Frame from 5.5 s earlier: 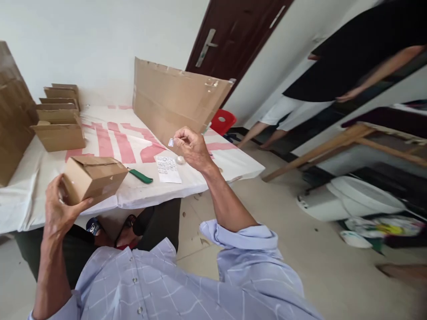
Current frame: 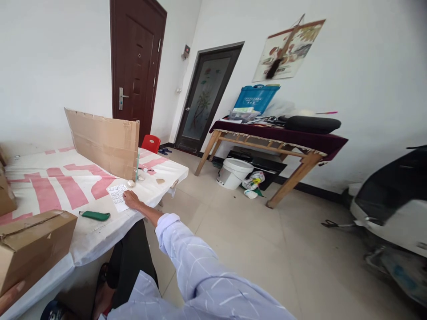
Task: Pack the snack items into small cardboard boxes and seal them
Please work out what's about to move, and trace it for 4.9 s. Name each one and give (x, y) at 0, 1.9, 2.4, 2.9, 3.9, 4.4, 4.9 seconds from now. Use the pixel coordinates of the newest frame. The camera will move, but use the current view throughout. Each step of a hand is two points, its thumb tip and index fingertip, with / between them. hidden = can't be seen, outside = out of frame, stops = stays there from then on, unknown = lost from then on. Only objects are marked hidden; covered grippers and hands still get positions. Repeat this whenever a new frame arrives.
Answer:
small cardboard box: hidden hidden (33, 247) (24, 257) (44, 253) stops
right hand: (119, 200)/(121, 195) (123, 197)/(122, 196) (67, 217)/(63, 211) (51, 236)/(44, 232) (72, 230)/(67, 228) (75, 230)/(70, 228) (76, 230)/(72, 228)

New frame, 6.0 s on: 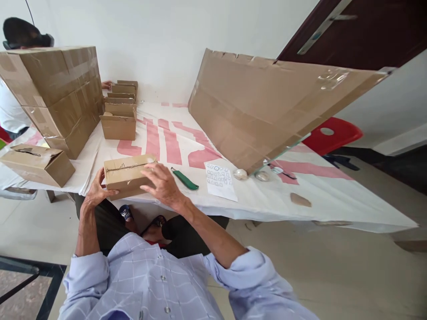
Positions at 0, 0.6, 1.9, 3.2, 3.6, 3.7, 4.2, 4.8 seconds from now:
small cardboard box: (130, 176) (128, 177) (135, 185) (134, 183) (135, 183) (136, 183) (139, 182) (140, 178)
green utility knife: (185, 180) (185, 180) (174, 163) (164, 160) (165, 162) (165, 162) (168, 161) (198, 158)
left hand: (120, 191)/(110, 166) (110, 187)/(106, 166) (116, 196)/(115, 175) (116, 195)/(114, 174) (118, 196)/(116, 176) (120, 196)/(118, 176) (122, 192)/(119, 173) (124, 192)/(118, 163)
right hand: (141, 185)/(138, 174) (161, 174)/(155, 171) (173, 163)/(179, 170) (157, 163)/(171, 165) (158, 165)/(173, 166) (157, 164)/(172, 164) (164, 162)/(175, 161) (196, 160)/(196, 162)

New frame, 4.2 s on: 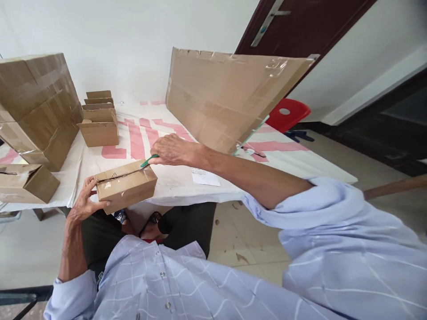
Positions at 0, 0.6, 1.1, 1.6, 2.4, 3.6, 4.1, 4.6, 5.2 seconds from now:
small cardboard box: (125, 186) (126, 181) (125, 180) (128, 182) (129, 181) (134, 181) (132, 178) (132, 178) (128, 176)
green utility knife: (149, 161) (178, 154) (174, 163) (170, 173) stops
pink and white soft packet: hidden hidden hidden (129, 181) (129, 181) (133, 179) (130, 176) (131, 152) (117, 117)
left hand: (109, 199)/(104, 179) (112, 198)/(103, 169) (113, 197)/(101, 167) (113, 199)/(102, 168) (115, 190)/(111, 169) (120, 197)/(109, 166) (116, 198)/(102, 165) (112, 192)/(99, 160) (99, 107)/(103, 108)
right hand: (146, 163)/(157, 160) (177, 156)/(178, 157) (140, 174)/(139, 168) (147, 198)/(147, 203) (135, 182)/(137, 186) (146, 179)/(135, 176) (138, 183)/(132, 176) (138, 158)/(133, 143) (142, 122)/(134, 105)

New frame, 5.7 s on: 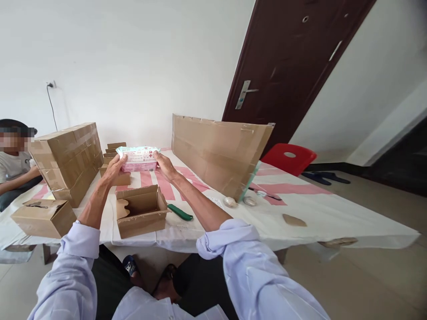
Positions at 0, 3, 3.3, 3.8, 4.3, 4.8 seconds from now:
small cardboard box: (141, 212) (149, 200) (150, 204) (154, 208) (149, 207) (118, 201)
pink and white soft packet: (138, 159) (119, 183) stops
left hand: (127, 155)/(130, 155) (118, 194)/(114, 183) unknown
right hand: (152, 148)/(146, 156) (161, 190)/(162, 194) (161, 192)/(161, 195) (170, 198)/(171, 200) (164, 196)/(167, 199) (137, 187)/(133, 186)

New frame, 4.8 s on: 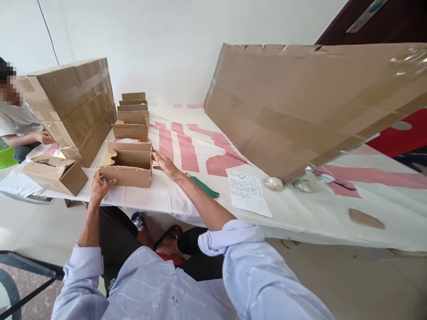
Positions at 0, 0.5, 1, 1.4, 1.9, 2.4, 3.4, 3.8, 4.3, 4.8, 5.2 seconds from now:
small cardboard box: (127, 165) (120, 159) (121, 146) (123, 143) (127, 131) (128, 124) (129, 135) stops
left hand: (116, 179)/(105, 170) (133, 176)/(128, 181) (127, 165)/(120, 172) (129, 159)/(123, 168) (132, 145)/(127, 153) (135, 138)/(131, 146) (138, 175)/(137, 171) (134, 193)/(135, 188) (101, 203)/(99, 198) (53, 190)/(47, 188) (41, 169)/(33, 173)
right hand: (152, 151)/(146, 149) (141, 173)/(141, 163) (155, 184)/(152, 180) (157, 185)/(154, 181) (156, 185)/(155, 182) (155, 185)/(153, 183) (189, 184)/(186, 180) (199, 190)/(201, 187) stops

